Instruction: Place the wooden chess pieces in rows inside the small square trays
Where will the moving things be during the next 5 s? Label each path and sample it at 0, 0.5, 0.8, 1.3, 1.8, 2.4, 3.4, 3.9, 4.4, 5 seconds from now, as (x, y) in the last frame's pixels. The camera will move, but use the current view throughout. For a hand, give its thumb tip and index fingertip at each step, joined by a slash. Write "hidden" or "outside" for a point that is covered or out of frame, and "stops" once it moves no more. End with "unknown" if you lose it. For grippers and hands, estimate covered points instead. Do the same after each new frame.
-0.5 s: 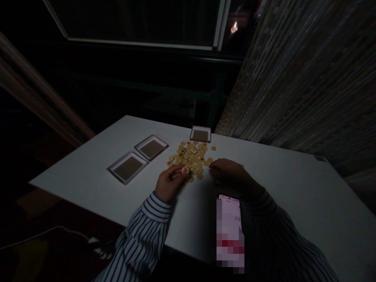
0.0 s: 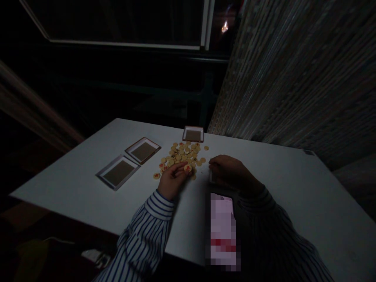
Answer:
round wooden chess piece with red character: (188, 168) (204, 162) (208, 164) (209, 166) (210, 165) hidden hidden hidden hidden hidden
left hand: (192, 171)/(188, 164) (207, 163)/(204, 157) (210, 164)/(209, 160) (209, 165)/(208, 162) (209, 166)/(209, 163) (208, 166)/(210, 166) (208, 171)/(211, 170) stops
right hand: (211, 167)/(210, 165) (218, 164)/(215, 162) (219, 163)/(217, 162) (215, 167)/(212, 165) (212, 165)/(210, 168) (213, 167)/(216, 170) (213, 177)/(206, 174) (212, 177)/(207, 172) unknown

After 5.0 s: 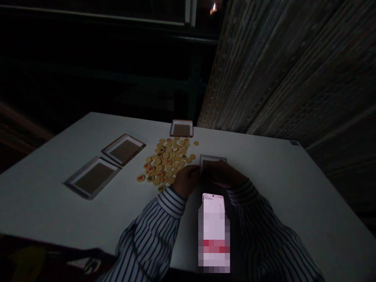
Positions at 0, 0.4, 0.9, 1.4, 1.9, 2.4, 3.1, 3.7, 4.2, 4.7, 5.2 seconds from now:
round wooden chess piece with red character: hidden hidden hidden hidden hidden (177, 169) (175, 174) (173, 174) (182, 171) (196, 161) (198, 163)
left hand: (198, 171)/(202, 168) (188, 164)/(190, 160) (147, 163)/(149, 159) (150, 168)/(152, 164) (153, 169)/(156, 165) (163, 174)/(165, 168) (175, 180)/(175, 171) (175, 179)/(175, 172) (184, 175)/(181, 167) (198, 163)/(196, 161) (195, 162)/(197, 159)
right hand: (205, 174)/(199, 172) (209, 169)/(209, 169) (197, 172)/(194, 169) (182, 181)/(184, 179) (182, 178)/(183, 178) (179, 172)/(177, 173) (177, 172)/(174, 176) (179, 175)/(174, 173) (187, 170)/(182, 170) (202, 162)/(197, 165) (201, 163)/(199, 166)

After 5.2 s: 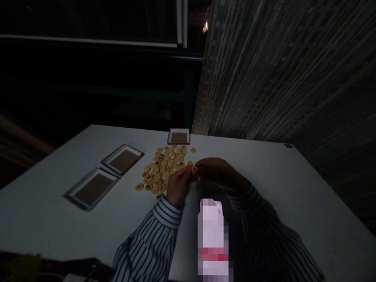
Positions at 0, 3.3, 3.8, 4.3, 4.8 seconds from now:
left hand: (191, 169)/(193, 166) (197, 183)/(200, 174) (197, 183)/(200, 174) (196, 183)/(199, 174) (196, 179)/(197, 174)

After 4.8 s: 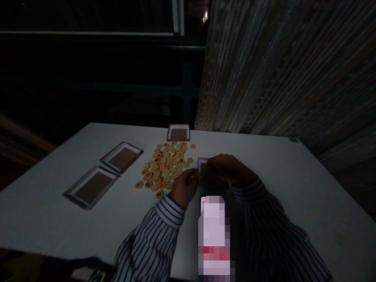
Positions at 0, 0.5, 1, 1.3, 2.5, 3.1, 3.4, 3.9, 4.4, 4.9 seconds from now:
round wooden chess piece with red character: hidden hidden hidden hidden hidden (155, 180) (156, 181) (156, 180) (151, 169) (157, 168)
left hand: (196, 177)/(198, 171) (195, 175)/(197, 171) (174, 191)/(173, 185) (146, 201)/(144, 194) (151, 174)/(152, 174) (155, 186)/(161, 176) (156, 185)/(161, 176) (157, 184)/(161, 177) (154, 173)/(154, 165) (157, 173)/(158, 165)
right hand: (210, 167)/(212, 169) (207, 166)/(209, 168) (201, 173)/(201, 172) (197, 180)/(197, 179) (179, 168)/(178, 168) (178, 173)/(176, 173) (178, 176)/(175, 174) (178, 178)/(174, 174) (180, 174)/(177, 171) (185, 169)/(182, 167)

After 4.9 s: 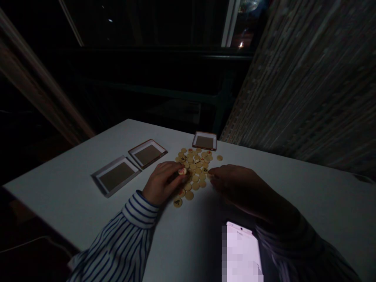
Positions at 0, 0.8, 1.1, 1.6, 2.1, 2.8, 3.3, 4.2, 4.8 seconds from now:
round wooden chess piece with red character: (183, 172) (217, 177) (227, 166) (228, 176) (228, 177) (227, 176) (230, 177) (234, 179) (239, 182)
left hand: (182, 177)/(185, 168) (219, 182)/(219, 171) (230, 171)/(229, 162) (230, 179)/(228, 172) (230, 182)/(228, 173) (231, 182)/(224, 174) (234, 180)/(230, 170) (235, 182)/(234, 179) (224, 182)/(226, 178)
right hand: (216, 180)/(211, 177) (241, 173)/(232, 160) (243, 171)/(234, 159) (247, 171)/(238, 161) (251, 174)/(242, 166) (245, 178)/(236, 173) (241, 181)/(230, 178) (236, 183)/(235, 184) (240, 182)/(242, 184)

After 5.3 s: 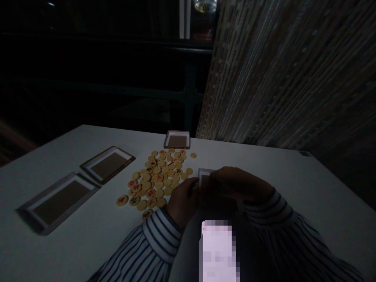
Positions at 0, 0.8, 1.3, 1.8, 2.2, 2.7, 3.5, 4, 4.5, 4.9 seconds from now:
left hand: (197, 189)/(201, 180) (199, 189)/(202, 181) (198, 190)/(201, 183) (199, 189)/(204, 187) (198, 189)/(200, 182) (196, 185)/(199, 180) (191, 180)/(195, 173) (165, 168)/(167, 163) (158, 178)/(160, 173) (159, 180)/(160, 175)

